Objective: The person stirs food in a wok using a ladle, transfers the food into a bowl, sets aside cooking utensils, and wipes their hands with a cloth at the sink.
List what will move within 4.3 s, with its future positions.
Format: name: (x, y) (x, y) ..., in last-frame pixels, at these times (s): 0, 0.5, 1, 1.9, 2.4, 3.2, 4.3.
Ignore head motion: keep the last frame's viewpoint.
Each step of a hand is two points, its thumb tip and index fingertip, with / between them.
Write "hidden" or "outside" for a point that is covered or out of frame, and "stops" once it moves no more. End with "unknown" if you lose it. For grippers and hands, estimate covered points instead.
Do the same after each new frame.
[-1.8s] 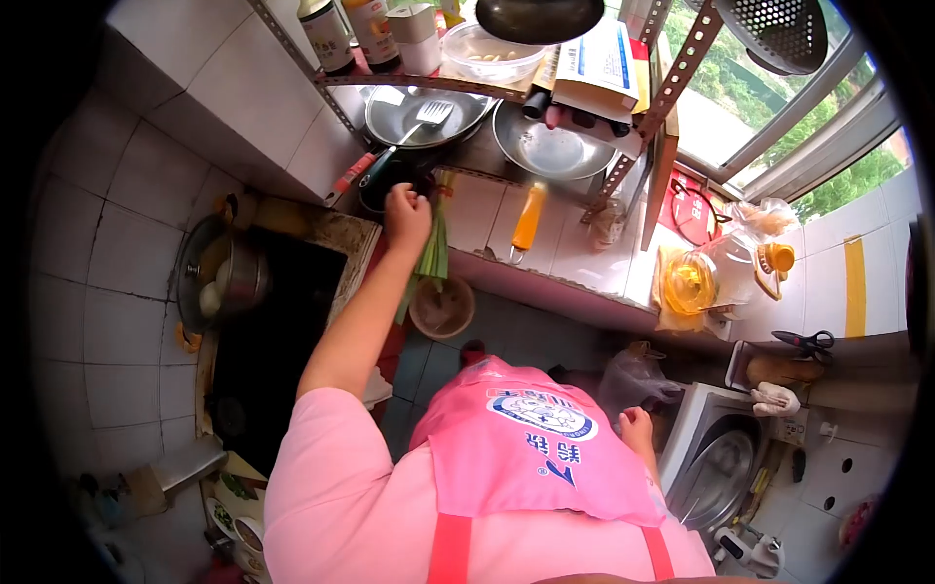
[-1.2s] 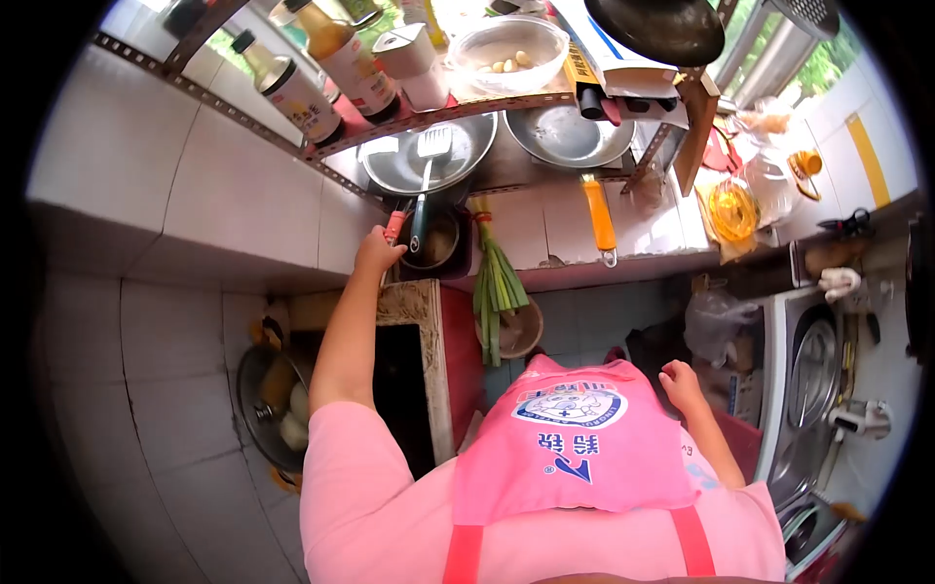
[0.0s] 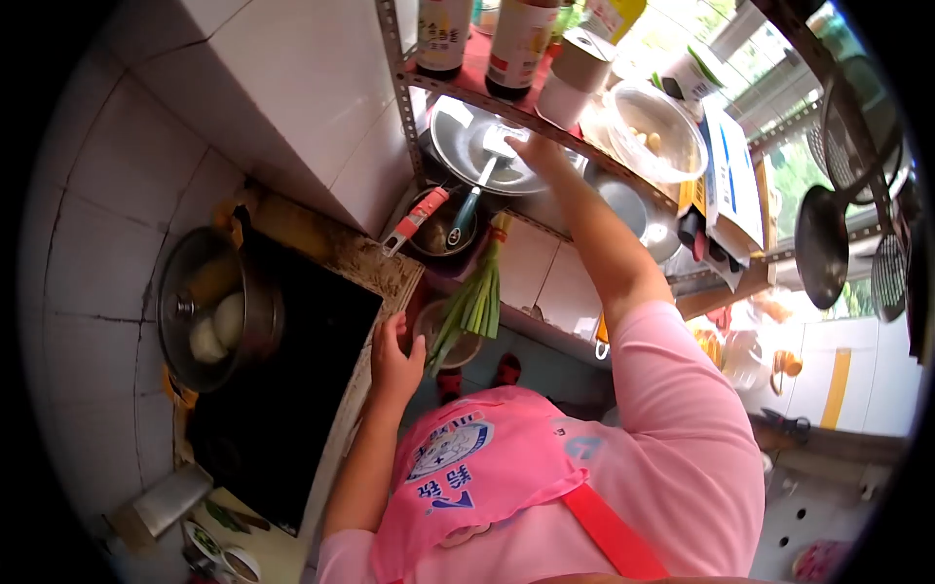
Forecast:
black wok with red handle: (494, 149) (494, 149) (494, 149) (494, 149) (499, 154) (497, 160) (467, 447)
slotted spatula with green handle: (484, 177) (484, 177) (484, 177) (484, 177) (484, 177) (485, 188) (509, 465)
left hand: (422, 339)/(403, 313) (427, 358)/(408, 336) (435, 316)/(424, 292) (403, 257)/(387, 229) (428, 227)/(415, 209) (424, 239)/(418, 235) (449, 552)/(440, 549)
right hand: (507, 139)/(523, 115) (522, 111)/(529, 103) (647, 168)/(651, 161) unknown

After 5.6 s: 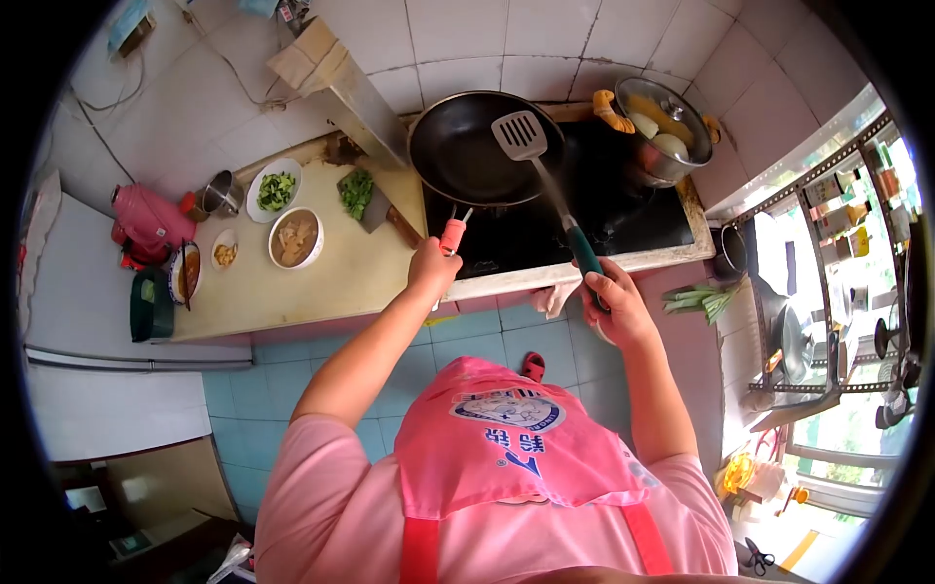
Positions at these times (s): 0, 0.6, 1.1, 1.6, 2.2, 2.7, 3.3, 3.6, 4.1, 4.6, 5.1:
slotted spatula with green handle: (549, 185) (527, 175) (516, 176) (531, 175) stops
small white dish of yellow slices: (225, 251) (225, 251) (225, 251) (225, 251) (225, 251) (225, 251) (226, 254) (241, 292) (327, 298) (363, 267) (363, 269)
left hand: (452, 259)/(442, 255) (498, 248)/(480, 246) (471, 260)/(449, 257) (326, 352)/(332, 344) (258, 332)/(263, 329) (223, 286)/(225, 285) (224, 272)/(225, 269) (230, 309)/(231, 306) (305, 301)/(310, 297) (273, 295)/(281, 296) (255, 260)/(260, 255)
right hand: (592, 274)/(578, 269) (573, 212)/(561, 217) (551, 207)/(541, 217) (536, 311)/(531, 319) (335, 276)/(338, 272) (325, 260)/(329, 259) (291, 290)/(296, 289) (289, 304)/(295, 304) (346, 297)/(348, 300) (380, 272)/(384, 277) (318, 238)/(324, 234)

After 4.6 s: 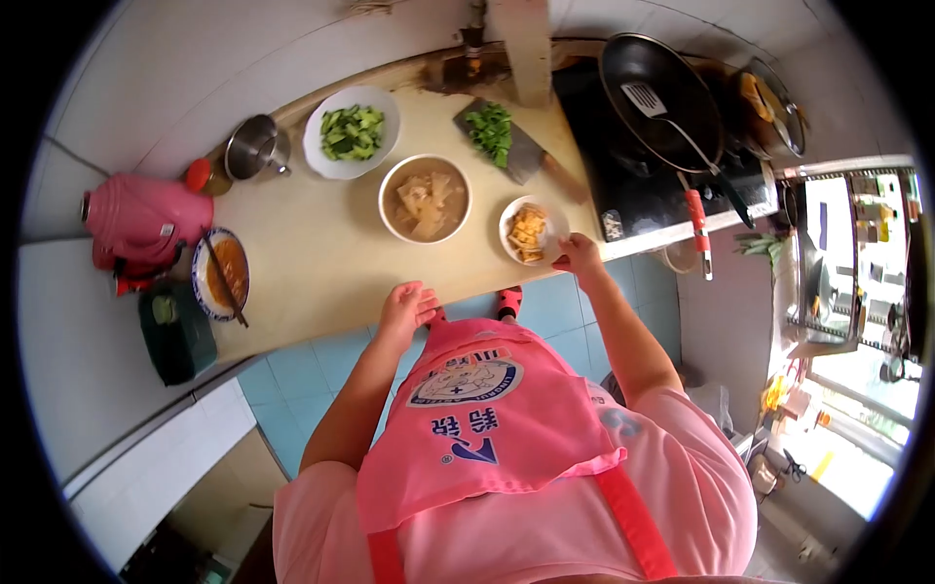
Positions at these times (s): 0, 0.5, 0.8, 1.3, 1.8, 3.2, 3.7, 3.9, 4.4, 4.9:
white bowl of food in brown broth: (425, 200) (425, 200) (423, 200) (424, 199) (401, 212) (302, 262) (302, 262) (302, 262) (302, 262) hidden
left hand: (417, 287)/(421, 284) (369, 240)/(367, 229) (374, 220)/(374, 207) (376, 213)/(382, 200) (356, 229)/(361, 216) (259, 376)/(270, 385) (389, 395)/(351, 412) (481, 423)/(439, 437) (675, 492)/(661, 500) (758, 462)/(756, 461)
right hand: (560, 237)/(559, 240) (492, 202)/(489, 194) (470, 182)/(465, 176) (465, 177)/(457, 177) (440, 188)/(431, 187) (346, 324)/(381, 332) (453, 410)/(480, 436) (528, 443)/(551, 467) (682, 502)/(689, 509) (742, 492)/(745, 499)

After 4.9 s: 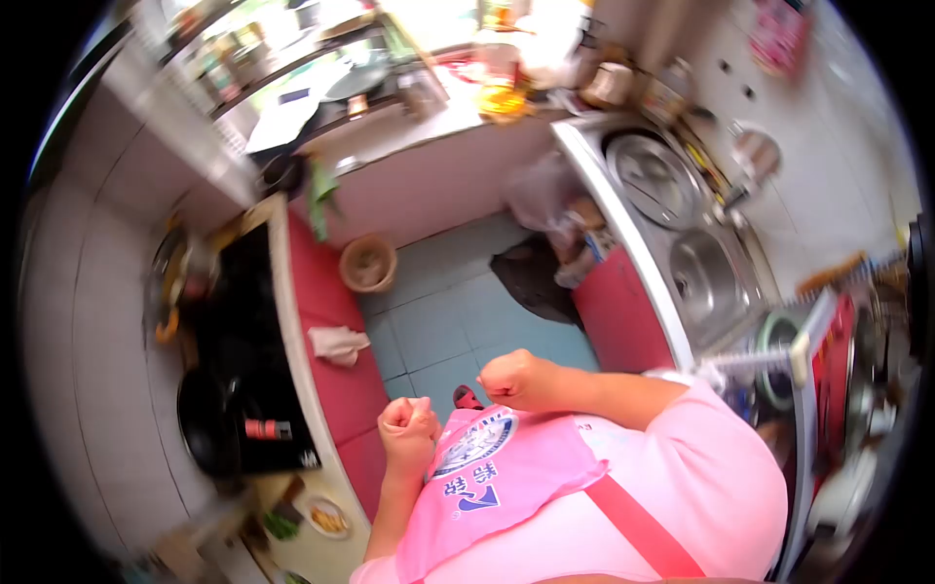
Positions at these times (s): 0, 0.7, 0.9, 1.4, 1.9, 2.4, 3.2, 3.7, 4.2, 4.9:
steel ladle: hidden (671, 131) (676, 140) (683, 157) (695, 142) (706, 139) (669, 112) stops
white dishcloth: (755, 150) (755, 150) (755, 150) (755, 150) (755, 150) (755, 150) (755, 145) (706, 128) (676, 89) (677, 85)
left hand: (425, 400)/(409, 427) (516, 194)/(493, 204) (557, 153)/(538, 157) (586, 107)/(569, 102) (613, 111)/(603, 104) (616, 112)/(610, 112) (627, 120)/(622, 120) (640, 101)/(636, 103) (678, 58)/(692, 50) (678, 62)/(689, 58)
right hand: (492, 395)/(505, 390) (608, 199)/(615, 201) (665, 192)/(670, 193) (677, 196)/(684, 200) (668, 183)/(668, 189) (676, 184)/(679, 192) (762, 123)/(758, 129) (712, 104)/(712, 102) (688, 77)/(689, 72) (693, 67)/(690, 64)

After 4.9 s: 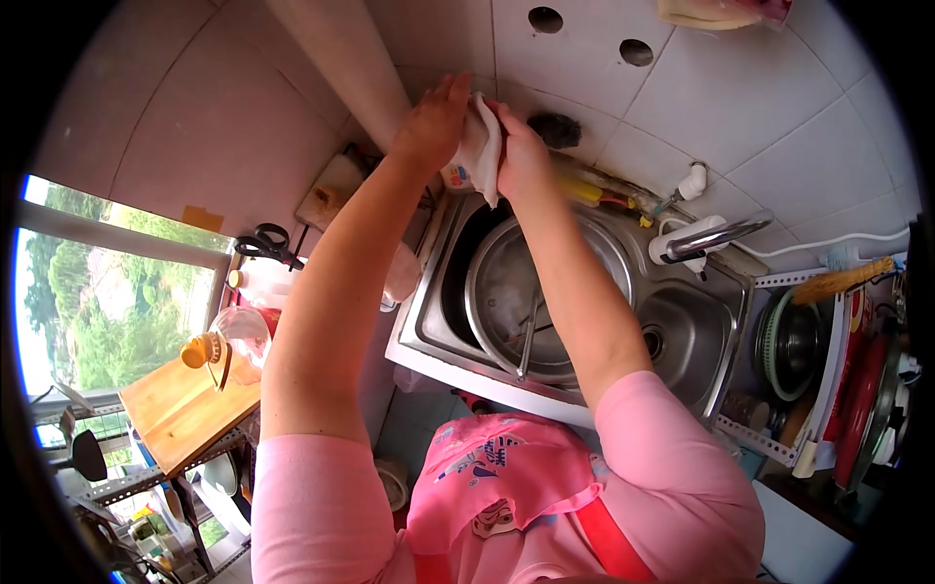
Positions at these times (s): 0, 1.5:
white dishcloth: (484, 146) (503, 157)
right hand: (495, 108)/(481, 94) (527, 138)/(520, 118)

